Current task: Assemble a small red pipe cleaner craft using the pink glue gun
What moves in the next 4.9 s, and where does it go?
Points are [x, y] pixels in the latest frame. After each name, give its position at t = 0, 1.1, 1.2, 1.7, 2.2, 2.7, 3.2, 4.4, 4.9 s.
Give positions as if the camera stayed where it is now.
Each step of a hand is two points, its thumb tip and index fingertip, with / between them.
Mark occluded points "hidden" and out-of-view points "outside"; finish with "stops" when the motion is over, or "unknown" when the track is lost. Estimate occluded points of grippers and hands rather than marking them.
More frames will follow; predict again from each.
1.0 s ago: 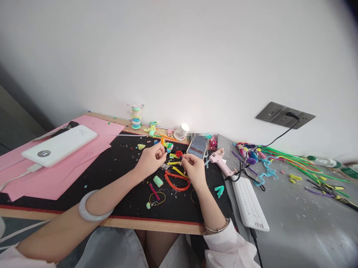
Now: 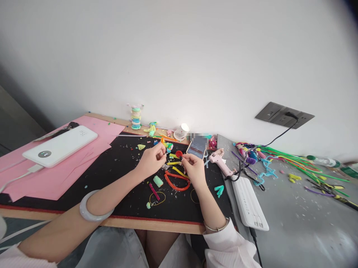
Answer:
left hand: [165, 157]/[164, 156] [167, 151]/[161, 160] [167, 151]/[161, 160] [168, 153]/[163, 155] [169, 150]/[163, 158] [169, 149]/[164, 155] [170, 151]/[162, 153] [167, 149]/[161, 154] [168, 149]/[162, 151]

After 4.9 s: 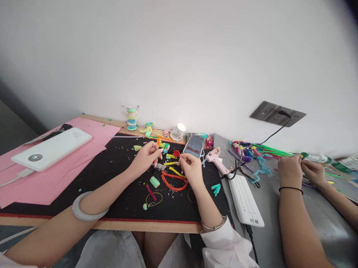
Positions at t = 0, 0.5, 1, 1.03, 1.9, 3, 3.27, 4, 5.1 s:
red pipe cleaner craft: [176, 153] [176, 153] [176, 153] [176, 153] [173, 156] [170, 161] [170, 162] [169, 159] [167, 155]
pink glue gun: [216, 159] [216, 159] [216, 159] [216, 159] [216, 159] [216, 159] [216, 159] [214, 156] [224, 149]
left hand: [163, 150]/[158, 152] [164, 149]/[158, 151] [164, 151]/[158, 151] [164, 151]/[158, 151] [166, 154]/[167, 145] [171, 161]/[170, 158] [171, 164]/[168, 163] [169, 159]/[165, 155] [167, 155]/[163, 151]
right hand: [180, 158]/[178, 157] [180, 158]/[178, 158] [180, 158]/[178, 158] [180, 158]/[178, 158] [177, 159]/[175, 159] [178, 157]/[178, 162] [179, 156]/[179, 162] [212, 158]/[217, 148] [219, 154]/[224, 151]

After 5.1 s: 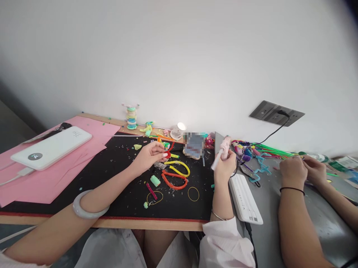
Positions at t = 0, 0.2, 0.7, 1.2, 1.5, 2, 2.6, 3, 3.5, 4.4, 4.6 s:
red pipe cleaner craft: [168, 154] [168, 153] [169, 153] [169, 153] [169, 152] [167, 151] [168, 152] [167, 151] [165, 148] [171, 158] [171, 161]
pink glue gun: [224, 148] [214, 147] [193, 157] [193, 157] [194, 156] [194, 156] [194, 156] [193, 157] [201, 157] [215, 158] [215, 158]
left hand: [168, 154]/[164, 150] [168, 153]/[164, 149] [168, 154]/[164, 149] [168, 154]/[165, 150] [167, 154]/[165, 148] [167, 152]/[165, 147] [167, 153]/[165, 148] [166, 151]/[165, 146] [165, 148]/[163, 143] [170, 158]/[171, 155] [171, 162]/[173, 159]
right hand: [219, 153]/[224, 150] [206, 150]/[206, 146] [188, 160]/[187, 163] [187, 160]/[186, 162] [188, 159]/[187, 163] stops

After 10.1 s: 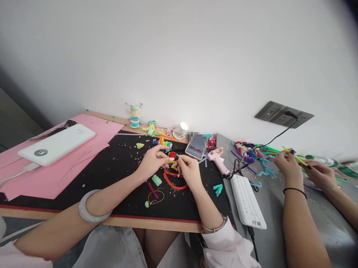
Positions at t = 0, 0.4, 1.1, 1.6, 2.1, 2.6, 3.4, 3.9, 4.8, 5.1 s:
red pipe cleaner craft: [173, 156] [173, 156] [174, 157] [175, 160] [175, 159] [176, 159] [182, 154] [180, 156] [177, 157] [176, 158]
left hand: [174, 158]/[171, 149] [174, 158]/[171, 150] [175, 160]/[172, 150] [176, 164]/[176, 153] [176, 164]/[176, 153] [172, 152]/[176, 151] [171, 151]/[174, 153] [174, 160]/[174, 157] [173, 160]/[174, 162] [173, 162]/[171, 164]
right hand: [178, 158]/[173, 162] [178, 157]/[174, 162] [179, 159]/[177, 162] [179, 163]/[179, 164] [179, 162]/[180, 164] [179, 160]/[181, 164] [185, 157]/[187, 160] [184, 159]/[184, 160] [181, 159]/[183, 162] [180, 160]/[182, 162]

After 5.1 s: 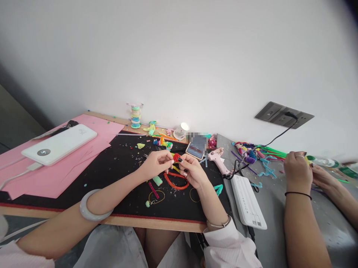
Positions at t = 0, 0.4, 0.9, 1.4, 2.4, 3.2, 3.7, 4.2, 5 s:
left hand: [174, 162]/[172, 164] [171, 164]/[168, 164] [167, 157]/[166, 159] [171, 152]/[170, 156] [161, 156]/[161, 157] [169, 150]/[167, 151] [167, 147]/[168, 148] [173, 156]/[174, 149] [174, 159]/[174, 157]

